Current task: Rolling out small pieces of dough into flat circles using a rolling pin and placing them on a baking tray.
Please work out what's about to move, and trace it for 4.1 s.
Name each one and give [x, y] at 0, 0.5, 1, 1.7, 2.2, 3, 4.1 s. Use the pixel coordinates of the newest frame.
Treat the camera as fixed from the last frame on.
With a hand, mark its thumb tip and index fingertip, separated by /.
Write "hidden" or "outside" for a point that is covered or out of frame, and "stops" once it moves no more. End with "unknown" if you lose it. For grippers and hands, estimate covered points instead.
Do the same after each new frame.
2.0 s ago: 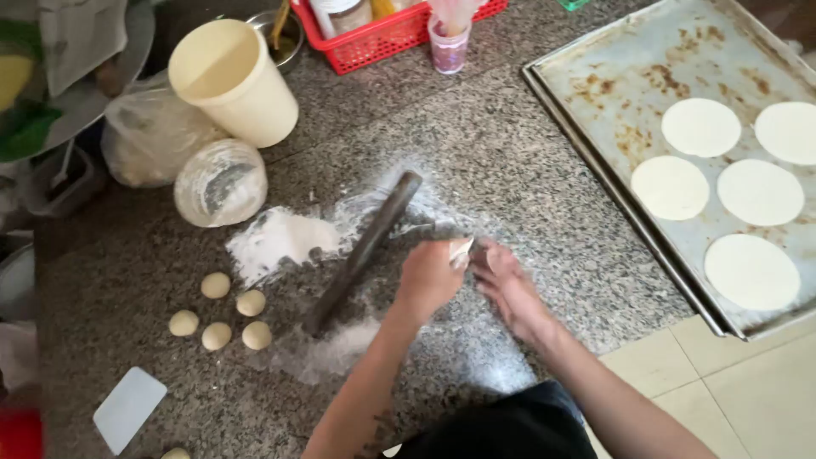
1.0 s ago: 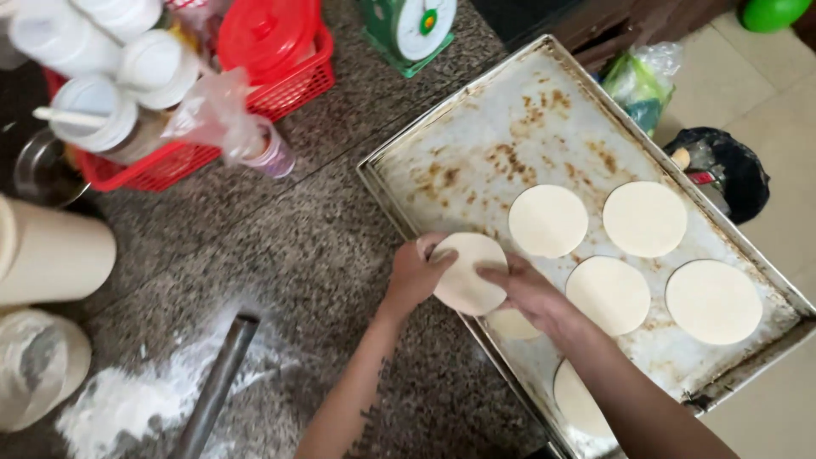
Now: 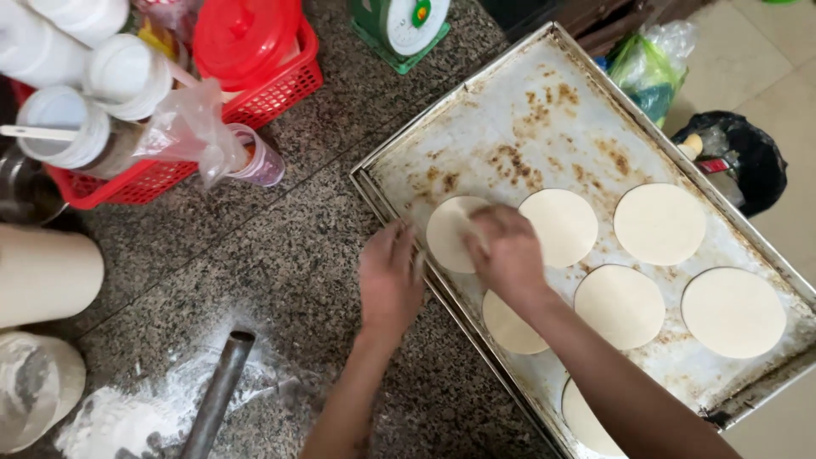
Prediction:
dark metal rolling pin: [217, 398] [217, 398] [217, 398] [282, 375] [349, 356] [356, 374] [361, 368]
left hand: [420, 249]/[410, 216] [230, 436]/[200, 419] outside outside outside outside outside
right hand: [465, 236]/[469, 218] [420, 261]/[416, 226] [188, 450]/[181, 398] [210, 454]/[223, 412] [294, 421]/[329, 390] [293, 430]/[325, 403] [301, 424]/[332, 398]

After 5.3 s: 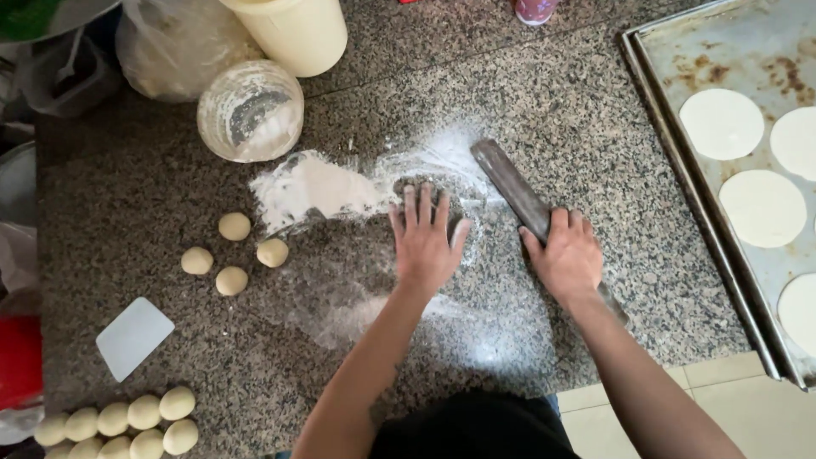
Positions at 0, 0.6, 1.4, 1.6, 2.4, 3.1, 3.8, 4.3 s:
dark metal rolling pin: [548, 231] [547, 228] [552, 235] [553, 234] [545, 234] [465, 250] [494, 273] [517, 235]
small piece of dough: [427, 259] [431, 260] [439, 271] [434, 267] [437, 265] [439, 263] [439, 263] [426, 255]
left hand: [467, 222]/[447, 194] [347, 164]/[318, 149] [446, 276]/[441, 263] [427, 257]/[412, 257] [473, 225]/[451, 193] [420, 236]/[401, 211] [412, 288]/[406, 256] [427, 252]/[421, 243]
right hand: [525, 234]/[555, 219] [524, 232]/[554, 220] [527, 238]/[558, 225] [528, 237]/[559, 225] [523, 247]/[555, 231] [439, 239]/[451, 206] [487, 286]/[482, 258] [508, 250]/[521, 220]

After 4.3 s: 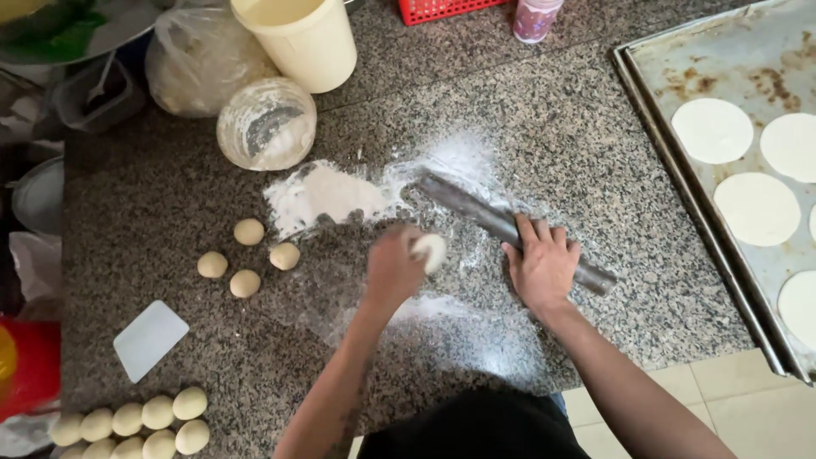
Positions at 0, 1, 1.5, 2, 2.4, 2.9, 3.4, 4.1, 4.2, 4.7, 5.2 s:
dark metal rolling pin: [516, 233] [474, 256] [469, 251] [528, 238] [526, 226] [485, 255] [481, 247] [551, 238] [553, 241] [482, 270] [471, 222]
small piece of dough: [428, 252] [440, 250] [440, 250] [449, 261] [463, 264] [457, 248] [457, 248] [462, 264] [469, 275] [455, 254] [455, 254]
left hand: [429, 249]/[424, 241] [427, 242]/[413, 218] [423, 243]/[414, 209] [440, 260]/[427, 232] [451, 260]/[447, 249] [440, 235]/[425, 211] [437, 233]/[430, 203] [468, 254]/[452, 231] [478, 258]/[462, 247] [427, 271]/[417, 241] [419, 173]/[403, 145]
right hand: [507, 247]/[519, 219] [453, 244]/[463, 215] [448, 248]/[466, 207] [516, 256]/[527, 227] [516, 247]/[529, 218] [469, 240]/[483, 212] [462, 240]/[484, 199] [540, 261]/[556, 230] [540, 261]/[556, 231] [482, 284]/[474, 252] [454, 176]/[479, 144]

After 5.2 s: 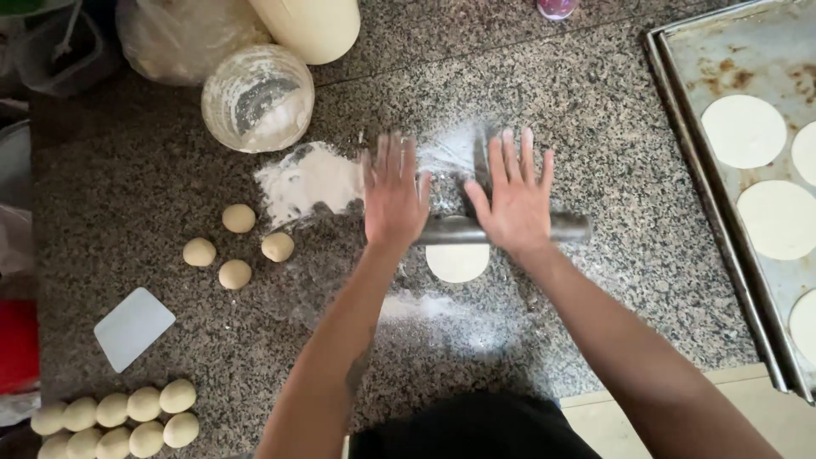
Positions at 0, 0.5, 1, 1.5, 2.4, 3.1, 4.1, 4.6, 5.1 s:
dark metal rolling pin: [482, 229] [510, 292] [558, 235] [489, 286] [490, 290] [554, 227] [474, 241] [529, 266] [568, 233]
small piece of dough: [456, 250] [456, 250] [482, 276] [464, 259] [464, 259] [490, 265] [458, 252] [458, 252] [490, 264]
left hand: [427, 172]/[410, 139] [435, 308]/[444, 275] [490, 269]/[479, 255] [433, 286]/[419, 255] [429, 313]/[435, 277] [495, 271]/[484, 261] [426, 211]/[410, 179] [432, 270]/[429, 237] [493, 271]/[484, 261]
right hand: [467, 179]/[495, 141] [510, 307]/[499, 275] [543, 257]/[563, 227] [481, 293]/[478, 260] [486, 306]/[487, 269] [542, 248]/[557, 217] [457, 219]/[484, 173] [523, 286]/[527, 256] [555, 257]/[576, 225]

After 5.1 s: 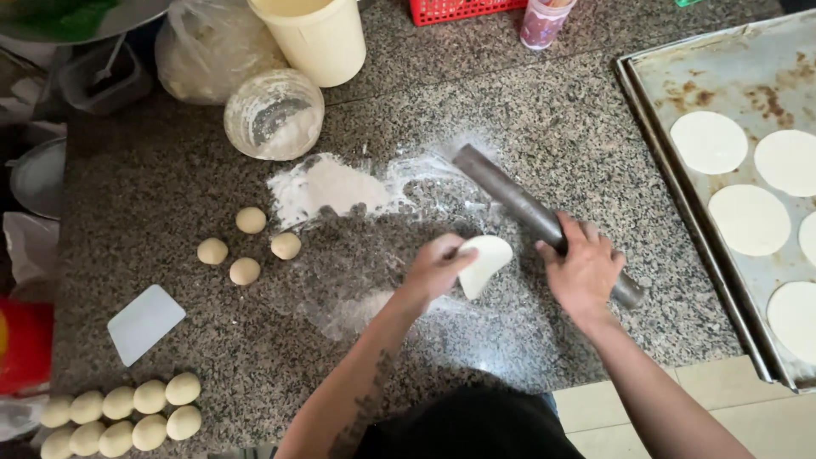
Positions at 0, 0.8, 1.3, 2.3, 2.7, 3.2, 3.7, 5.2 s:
dark metal rolling pin: [548, 226] [477, 215] [479, 272] [507, 244] [480, 251] [484, 267] [553, 240] [477, 258]
small piece of dough: [482, 263] [462, 251] [462, 251] [462, 251] [462, 251] [462, 251] [459, 253] [464, 242]
left hand: [482, 258]/[474, 253] [427, 159]/[413, 131] [435, 286]/[436, 251] [430, 254]/[428, 222] [438, 226]/[421, 198] [437, 270]/[432, 234] [458, 243]/[446, 211] [431, 259]/[424, 227]
right hand: [537, 248]/[555, 219] [467, 162]/[490, 132] [476, 285]/[478, 246] [507, 260]/[513, 232] [467, 229]/[481, 203] [470, 273]/[487, 232] [541, 260]/[559, 232] [463, 259]/[482, 220]

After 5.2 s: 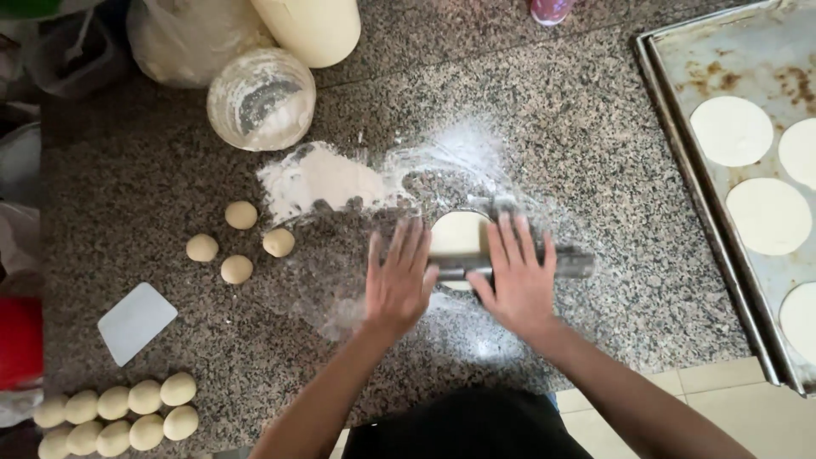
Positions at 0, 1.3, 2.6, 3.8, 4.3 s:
dark metal rolling pin: [483, 266] [499, 282] [590, 246] [489, 241] [498, 237]
small piece of dough: [462, 250] [462, 250] [476, 256] [474, 237] [474, 237]
left hand: [433, 266]/[426, 231] [447, 276]/[435, 246] [482, 237]/[468, 211] [443, 205]/[433, 168] [454, 209]/[441, 171]
right hand: [467, 269]/[489, 226] [494, 294]/[492, 262] [575, 268]/[601, 238] [484, 207]/[508, 173] [488, 210]/[515, 170]

